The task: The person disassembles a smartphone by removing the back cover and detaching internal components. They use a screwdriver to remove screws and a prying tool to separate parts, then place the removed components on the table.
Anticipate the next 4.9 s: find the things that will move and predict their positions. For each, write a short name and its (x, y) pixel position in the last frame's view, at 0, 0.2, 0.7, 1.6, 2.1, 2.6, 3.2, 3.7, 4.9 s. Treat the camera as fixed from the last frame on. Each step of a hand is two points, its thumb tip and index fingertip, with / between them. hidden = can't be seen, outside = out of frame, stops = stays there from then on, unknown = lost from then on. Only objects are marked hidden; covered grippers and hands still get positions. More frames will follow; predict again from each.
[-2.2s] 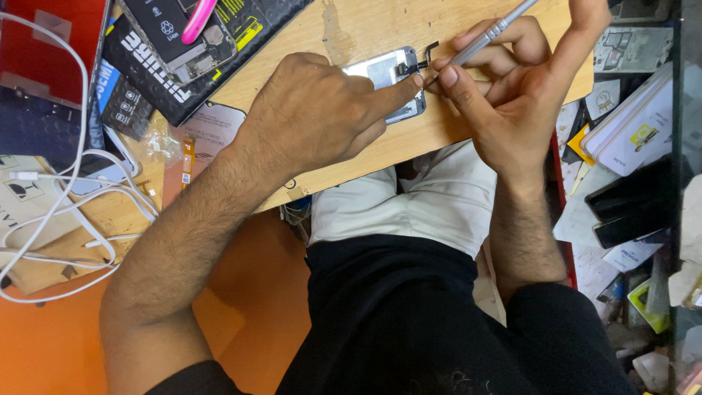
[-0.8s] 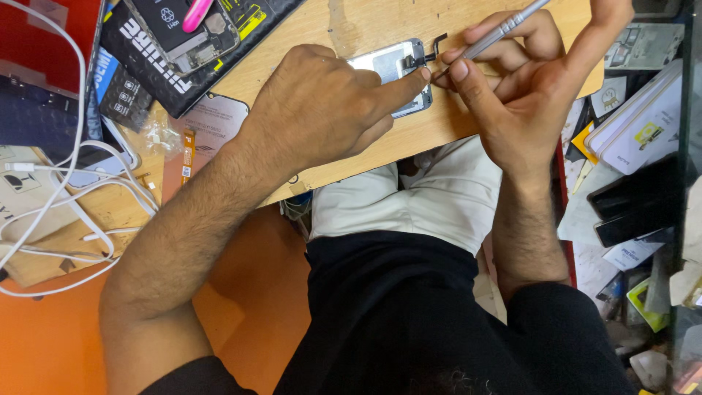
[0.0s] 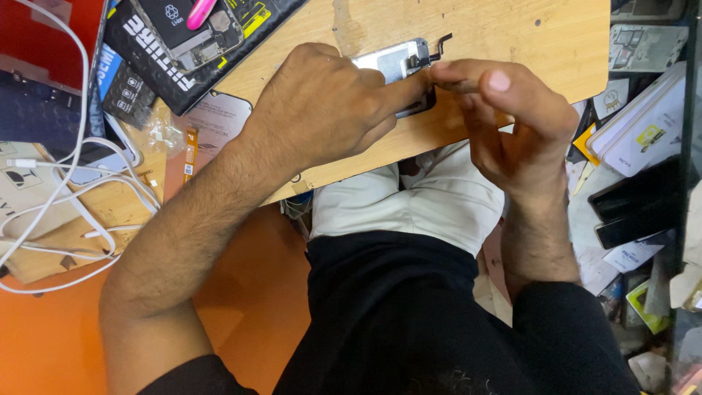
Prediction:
silver precision screwdriver: (466, 86) (472, 64) (465, 64) outside outside outside outside (519, 14) (492, 33)
phone display assembly with metal backplate and flex cable: (387, 77) (387, 76) (384, 75) (388, 69) (375, 91) (375, 91) (378, 80) (384, 63) (385, 72)
left hand: (392, 109)/(424, 64) (391, 111)/(417, 68) (389, 106)/(420, 67) (392, 101)/(423, 68) (389, 33)/(375, 33) (380, 10)/(366, 7) (392, 37)/(373, 38) (400, 83)/(392, 75) (408, 114)/(407, 81)
right hand: (456, 86)/(496, 69) (451, 73)/(500, 49) (444, 86)/(489, 47) outside outside outside (499, 23)/outside (480, 45)/outside (446, 46)/(505, 1)

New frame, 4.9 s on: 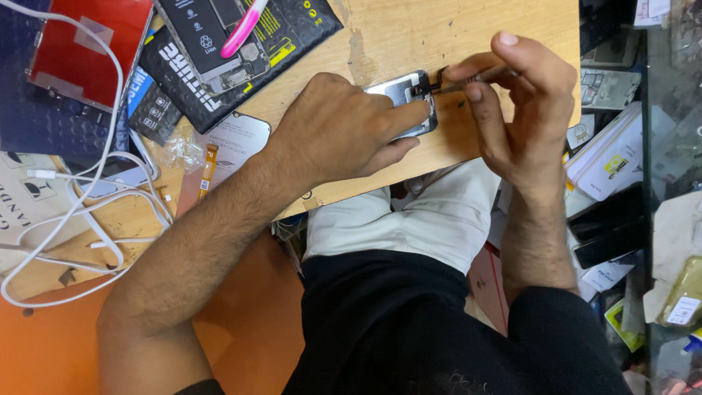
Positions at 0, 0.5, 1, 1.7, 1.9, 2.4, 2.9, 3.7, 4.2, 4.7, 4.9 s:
silver precision screwdriver: (483, 77) (475, 81) (476, 82) (473, 77) (471, 73) (490, 72) (487, 70) (455, 74) (451, 73) (460, 68) (464, 75)
left hand: (408, 140)/(408, 113) (408, 138)/(411, 110) (407, 137)/(409, 108) (408, 138)/(406, 102) (409, 138)/(414, 102) (410, 137)/(423, 97) (408, 138)/(419, 99) (408, 137)/(415, 103) (408, 134)/(416, 102) (406, 138)/(417, 99) (404, 139)/(420, 96)
right hand: (443, 84)/(495, 53) (437, 88)/(468, 49) (444, 82)/(465, 49) (443, 76)/(474, 33) (456, 79)/(489, 25) (471, 78)/(537, 28) (469, 74)/(542, 28) (433, 85)/(462, 40) (427, 86)/(461, 42) (431, 80)/(470, 28) (437, 82)/(473, 39)

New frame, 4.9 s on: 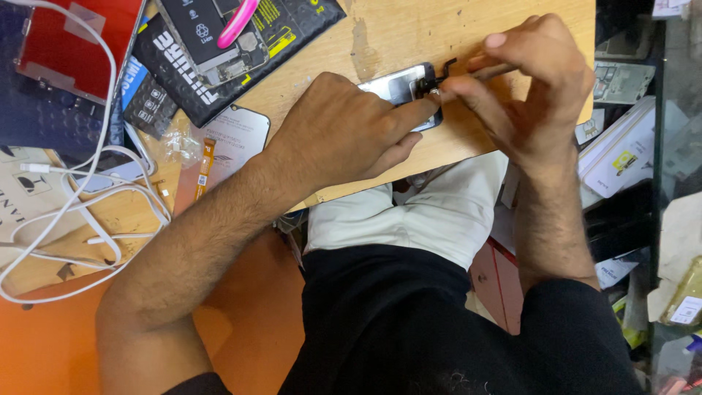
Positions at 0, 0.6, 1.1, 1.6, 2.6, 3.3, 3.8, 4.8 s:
silver precision screwdriver: (483, 74) (486, 75) (517, 67) (506, 68) (538, 62) (511, 92) (488, 106) (479, 98)
right hand: (453, 79)/(496, 36) (460, 87)/(530, 24) (491, 72)/(613, 34) (478, 79)/(580, 27) (501, 75)/(635, 27) (478, 101)/(601, 55) (466, 112)/(539, 75) (472, 108)/(496, 78)

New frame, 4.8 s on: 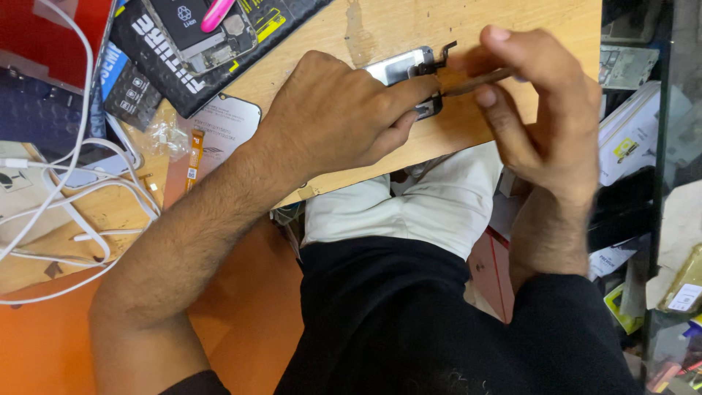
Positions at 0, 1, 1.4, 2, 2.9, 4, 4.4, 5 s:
silver precision screwdriver: (483, 80) (509, 68) (503, 72) (484, 84) (490, 79) (510, 47) stops
left hand: (410, 112)/(423, 82) (407, 120)/(428, 75) (409, 116)/(430, 74) (410, 117)/(423, 80) (413, 120)/(431, 71) (421, 126)/(424, 75) stops
right hand: (474, 91)/(501, 58) (488, 76)/(596, 27) (480, 82)/(565, 33) (490, 87)/(495, 56) (471, 82)/(540, 41) (494, 61)/(600, 4) (492, 58)/outside (490, 54)/outside

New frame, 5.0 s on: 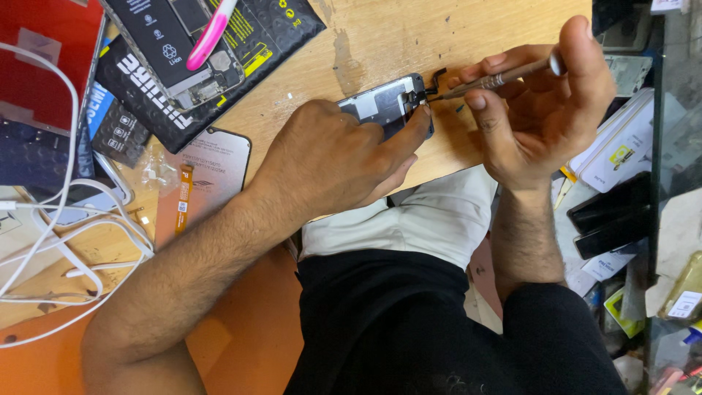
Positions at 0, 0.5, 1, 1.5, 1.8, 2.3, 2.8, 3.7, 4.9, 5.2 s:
silver precision screwdriver: (494, 81) (499, 79) (496, 81) (500, 82) (502, 80) (496, 79) (482, 95) (467, 94) outside outside
phone display assembly with metal backplate and flex cable: (382, 112) (382, 113) (382, 111) (383, 112) (382, 114) (382, 113) (382, 113) (382, 114) (397, 112) (415, 114)
left hand: (410, 159)/(414, 109) (409, 158)/(413, 110) (408, 157)/(414, 110) (408, 158)/(414, 111) (409, 159)/(414, 111) (409, 157)/(413, 111) (407, 158)/(410, 111) (408, 152)/(413, 111) (389, 145)/(378, 68) (406, 156)/(399, 72)
right hand: (480, 84)/(583, 35) (483, 84)/(591, 32) (481, 85)/(585, 39) (482, 86)/(592, 38) (487, 84)/(597, 35) (482, 85)/(581, 33) (457, 97)/(534, 68) (437, 98)/(486, 62) outside (466, 155)/(484, 153)

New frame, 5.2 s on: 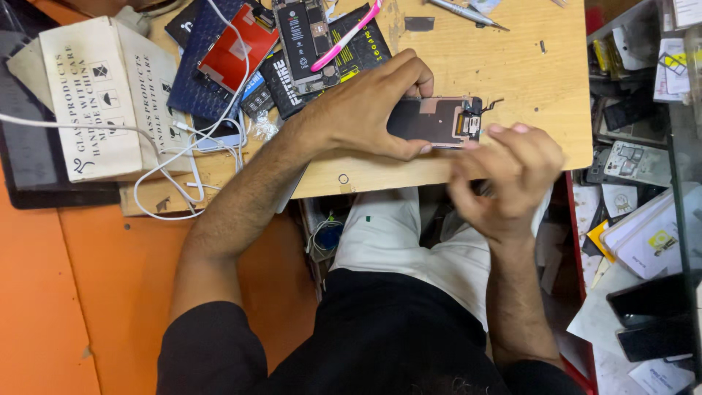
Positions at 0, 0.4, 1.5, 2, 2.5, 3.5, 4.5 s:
phone display assembly with metal backplate and flex cable: (430, 121) (473, 139) (540, 241) (558, 230) (598, 104) (476, 38) (472, 48)
open phone body with exposed battery: (306, 44) (306, 44) (254, 28) (446, 106) (443, 100) (461, 101) (462, 112)
left hand: (423, 149)/(421, 94) (379, 55)/(357, 5) (335, 26)/outside (458, 109)/(449, 27) (450, 88)/(442, 18) (454, 89)/(468, 59) (453, 97)/(468, 69)
right hand: (463, 151)/(470, 139) (499, 149)/(514, 151) (563, 253)/(517, 217) (537, 240)/(539, 199) (571, 138)/(609, 84) (497, 34)/(501, 45) (503, 47)/(495, 47)

